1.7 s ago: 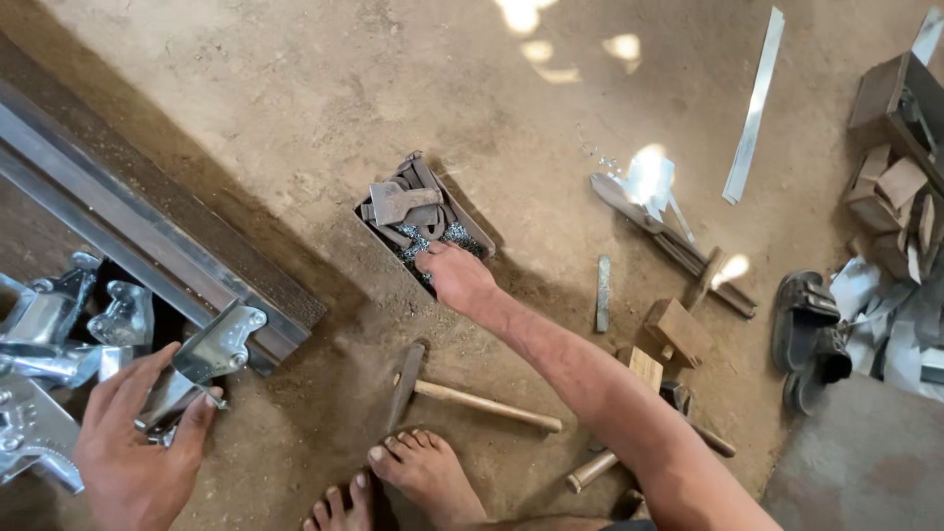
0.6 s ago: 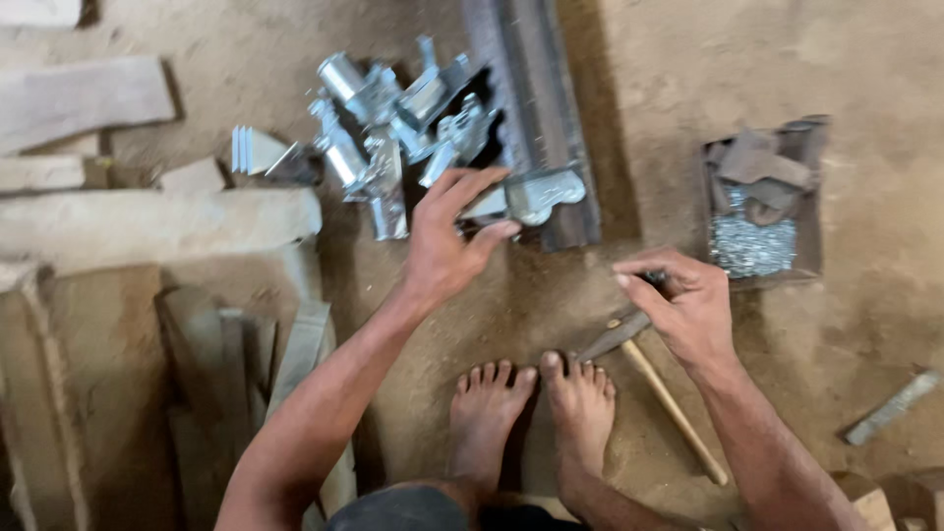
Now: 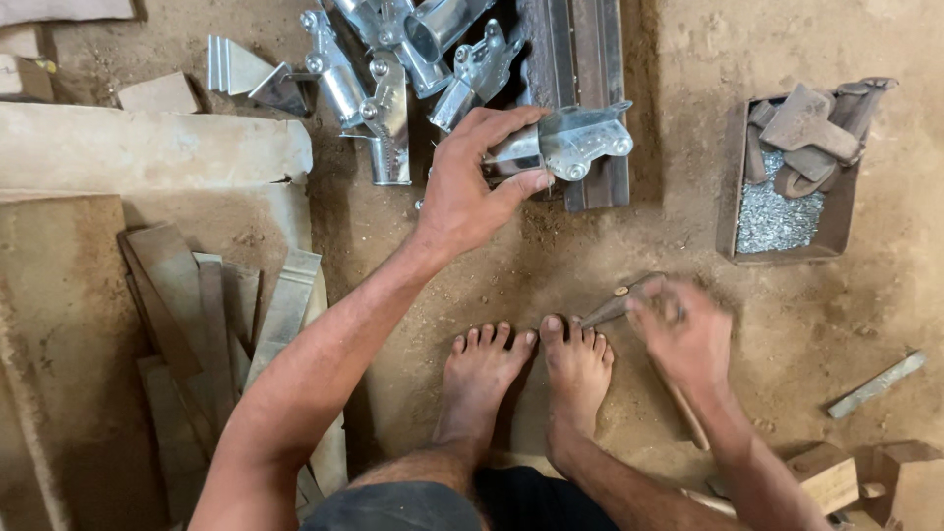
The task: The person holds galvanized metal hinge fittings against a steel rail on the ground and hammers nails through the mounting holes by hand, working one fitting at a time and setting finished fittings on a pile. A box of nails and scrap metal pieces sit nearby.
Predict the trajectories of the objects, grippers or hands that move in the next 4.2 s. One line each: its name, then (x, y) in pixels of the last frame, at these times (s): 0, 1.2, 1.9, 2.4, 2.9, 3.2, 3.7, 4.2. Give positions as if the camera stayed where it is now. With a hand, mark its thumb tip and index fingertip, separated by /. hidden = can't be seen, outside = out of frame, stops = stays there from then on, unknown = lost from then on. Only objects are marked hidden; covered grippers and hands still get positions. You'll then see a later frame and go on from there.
wooden-handled hammer: (643, 327) (675, 242) (670, 246) (729, 316) (656, 264) (644, 302) stops
galvanized hinge fitting: (558, 146) (564, 159) (569, 158) (563, 158) (569, 155) (566, 157) (563, 154) (567, 163)
handful of small nails: hidden hidden hidden hidden hidden (730, 330) (682, 227) hidden
left hand: (545, 187)/(541, 113) (547, 184)/(565, 137) (544, 188)/(563, 129) (548, 189)/(559, 127) (551, 192)/(564, 126) (553, 199)/(560, 123) (546, 194)/(541, 124) (557, 202)/(557, 130)
right hand: (631, 303)/(648, 290) (686, 325)/(703, 331) (673, 315)/(696, 320) (709, 347)/(750, 337) (655, 319)/(676, 330) (732, 312)/(725, 297) (649, 221)/(649, 206) (645, 307)/(662, 296)

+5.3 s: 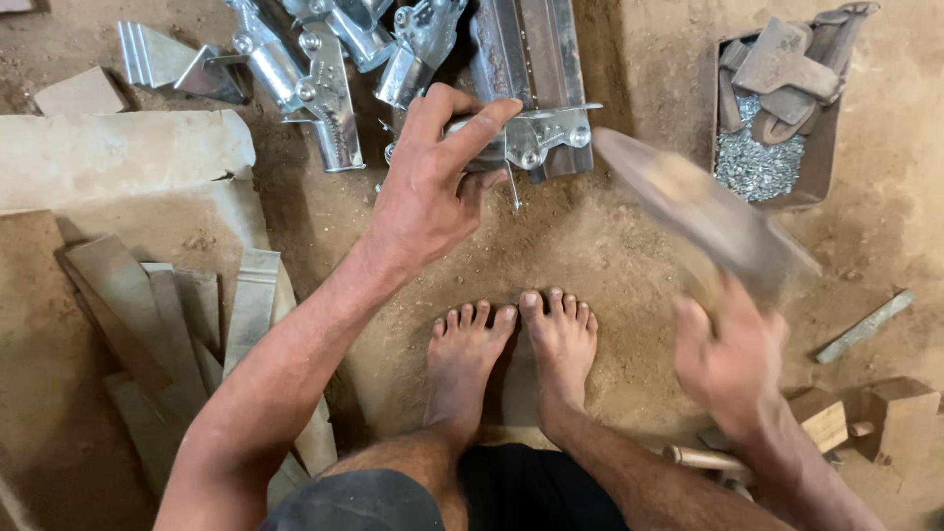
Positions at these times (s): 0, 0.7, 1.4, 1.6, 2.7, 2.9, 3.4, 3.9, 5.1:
wooden-handled hammer: (701, 233) (644, 186) (636, 183) (655, 258) (586, 259) (586, 259) (605, 264) (653, 235) (697, 331)
galvanized hinge fitting: (524, 139) (526, 139) (527, 133) (523, 129) (430, 92) (456, 109) (465, 122) (457, 115) (466, 114)
left hand: (492, 173)/(516, 103) (489, 173)/(518, 105) (493, 178)/(515, 104) (484, 169)/(485, 94) (413, 30)/(407, 28) (446, 56)/(438, 48) (471, 77)/(454, 57) (448, 53)/(442, 49) (476, 70)/(453, 46)
right hand: (681, 294)/(695, 307) (679, 288)/(693, 293) (641, 260)/(667, 272) (650, 294)/(663, 289) (536, 174)/(541, 138) (594, 238)/(605, 226) (633, 310)/(649, 293) (669, 314)/(684, 325) (734, 331)/(731, 354)

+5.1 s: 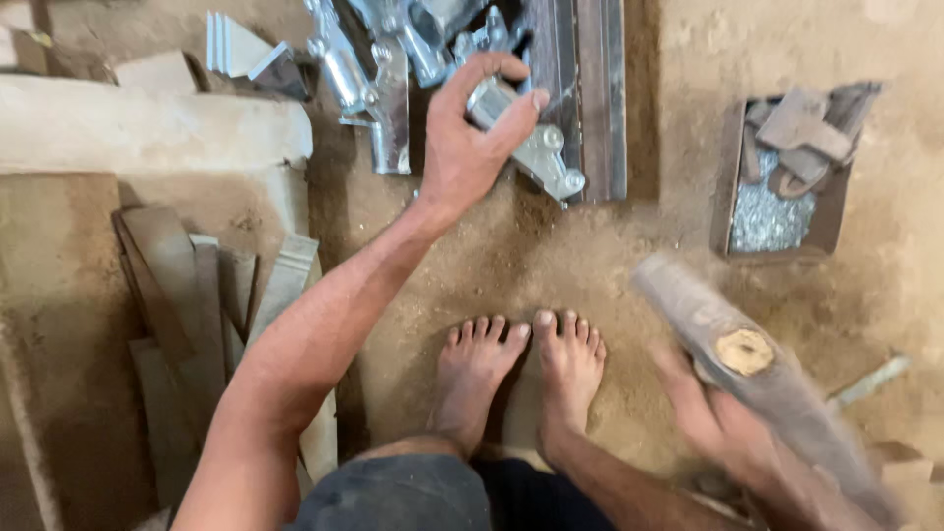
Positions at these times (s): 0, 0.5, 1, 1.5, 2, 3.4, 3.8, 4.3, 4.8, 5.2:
wooden-handled hammer: (745, 366) (663, 295) (648, 314) (648, 314) (641, 308) (753, 348) (639, 252) (645, 321) stops
galvanized hinge fitting: (528, 136) (525, 143) (525, 175) (513, 181) (542, 169) (552, 161) (551, 160) (699, 72) stops
galvanized hinge fitting: (438, 175) (438, 175) (438, 175) (438, 175) (438, 175) (438, 175) (438, 175) (438, 175) (487, 130) (555, 95)
handful of small nails: hidden hidden hidden hidden hidden hidden hidden (687, 336) (655, 229) hidden
left hand: (545, 97)/(526, 73) (545, 91)/(527, 75) (548, 135)/(538, 117) (532, 145)/(522, 127) (558, 135)/(546, 117) (577, 125)/(567, 103) (576, 125)/(564, 106) (594, 13)/outside (487, 168)/(465, 153) (541, 139)/(529, 70)
right hand: (768, 375)/(768, 397) (674, 326)/(696, 330) (649, 282)/(651, 276) (573, 186)/(575, 172) (638, 347)/(661, 329) (688, 372)/(700, 363) (644, 292)/(668, 312) (699, 314)/(695, 297) (620, 221)/(616, 212) (634, 242)/(642, 228)

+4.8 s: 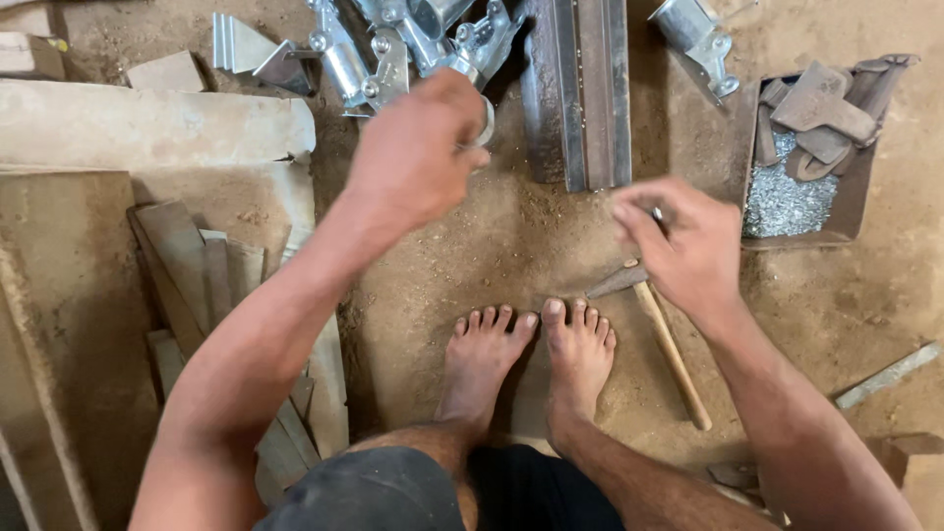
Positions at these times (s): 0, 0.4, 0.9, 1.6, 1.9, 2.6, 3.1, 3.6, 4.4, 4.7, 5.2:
wooden-handled hammer: (652, 313) (652, 313) (661, 304) (713, 281) (695, 249) (669, 276) (651, 299) (651, 299) (742, 240) (760, 244) (858, 361)
galvanized hinge fitting: (472, 118) (530, 80) (540, 124) (544, 140) (552, 143) (558, 136) (566, 132) (577, 128) (598, 146) (591, 145) (591, 147)
handful of small nails: (658, 215) hidden hidden hidden hidden hidden hidden (680, 180) hidden hidden hidden
left hand: (486, 157)/(463, 142) (537, 125)/(522, 55) (538, 160)/(537, 111) (545, 182)/(549, 116) (544, 185)/(548, 121) (541, 182)/(543, 113) (542, 168)/(542, 107) (550, 163)/(544, 110) (554, 189)/(556, 121) stops
right hand: (622, 207)/(618, 199) (638, 229)/(647, 214) (677, 361)/(698, 354) (684, 325)/(701, 311) (688, 307)/(711, 315) (677, 314)/(696, 317) (677, 241)/(677, 233) (630, 195)/(646, 171) (733, 332)/(750, 339) (738, 303)/(748, 287) (731, 362)/(745, 359)

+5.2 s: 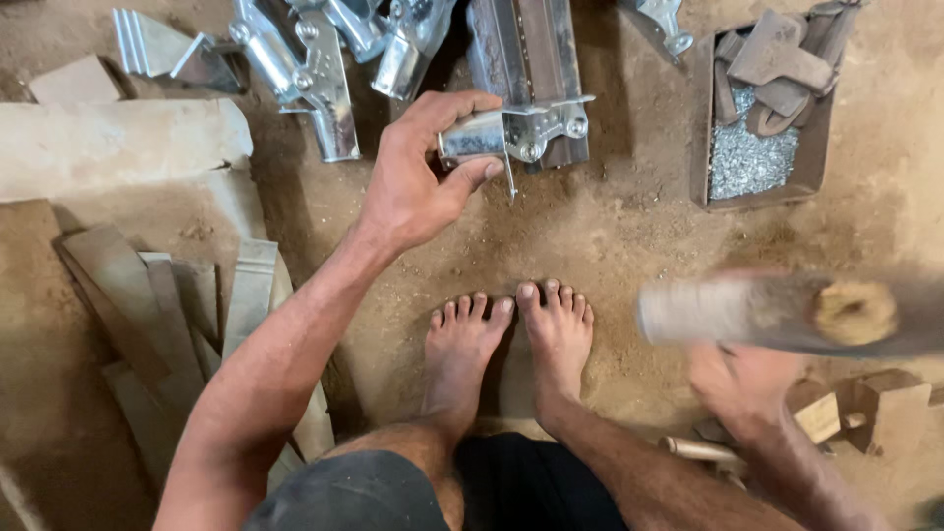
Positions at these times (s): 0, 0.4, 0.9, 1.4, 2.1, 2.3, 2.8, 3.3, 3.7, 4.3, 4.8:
wooden-handled hammer: (819, 317) (632, 197) (614, 280) (614, 280) (636, 275) (650, 229) (644, 232) (784, 339) (623, 251) (594, 264) (594, 264)
galvanized hinge fitting: (512, 131) (509, 131) (503, 44) (453, 64) (470, 99) (473, 96) (474, 98) (473, 99) (474, 100) (486, 136) (481, 143)
left hand: (497, 171)/(494, 102) (499, 170)/(492, 97) outside outside (471, 53)/(453, 28) (472, 62)/(452, 32) (473, 58)/(459, 31) (475, 47)/(460, 18) (475, 48)/(463, 23) (493, 104)/(480, 56) (487, 116)/(474, 71)
right hand: (699, 328)/(712, 324) (639, 250)/(662, 259) (692, 275)/(686, 263) (529, 147)/(538, 134) (666, 339)/(680, 349) (669, 314)/(685, 320) (642, 284)/(651, 291) (679, 337)/(686, 312) (637, 283)/(659, 284) (639, 235)/(633, 224) (588, 196)/(584, 176)

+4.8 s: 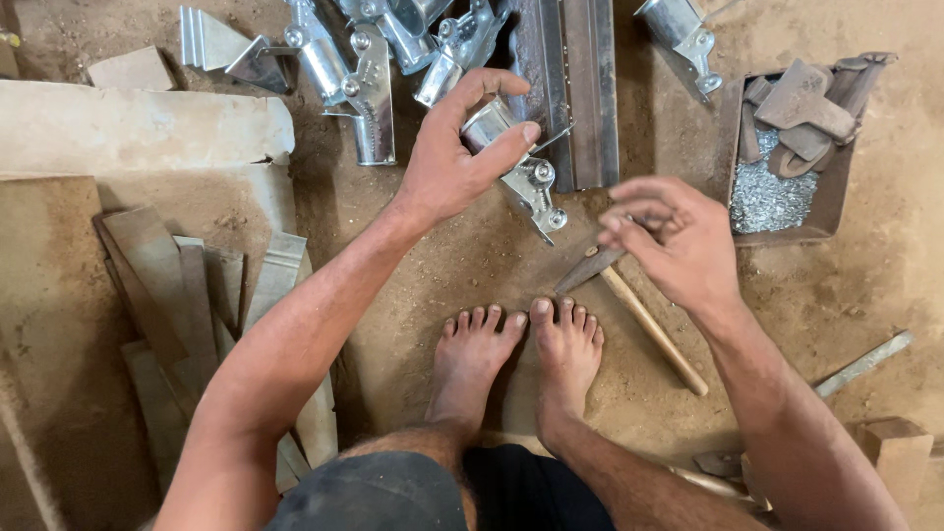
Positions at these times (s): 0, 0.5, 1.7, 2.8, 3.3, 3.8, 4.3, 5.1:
wooden-handled hammer: (622, 292) (622, 292) (623, 206) (641, 306) (641, 306) (641, 306) (639, 302) (683, 285)
galvanized hinge fitting: (515, 162) (526, 154) (541, 150) (680, 51) outside outside hidden hidden
galvanized hinge fitting: outside outside outside outside outside (444, 17) (539, 124) (555, 148)
left hand: (530, 138)/(520, 95) (538, 129)/(530, 88) (561, 122)/(558, 94) (653, 14)/outside (448, 4)/outside (429, 78)/outside (525, 162)/(524, 88) (522, 182)/(550, 122)
right hand: (616, 222)/(613, 202) (615, 231)/(627, 218) (673, 305)/(689, 308) (713, 293)/(708, 276) (630, 267)/(624, 256) (593, 194)/(603, 168) (645, 358)/(650, 366) (661, 328)/(680, 308)

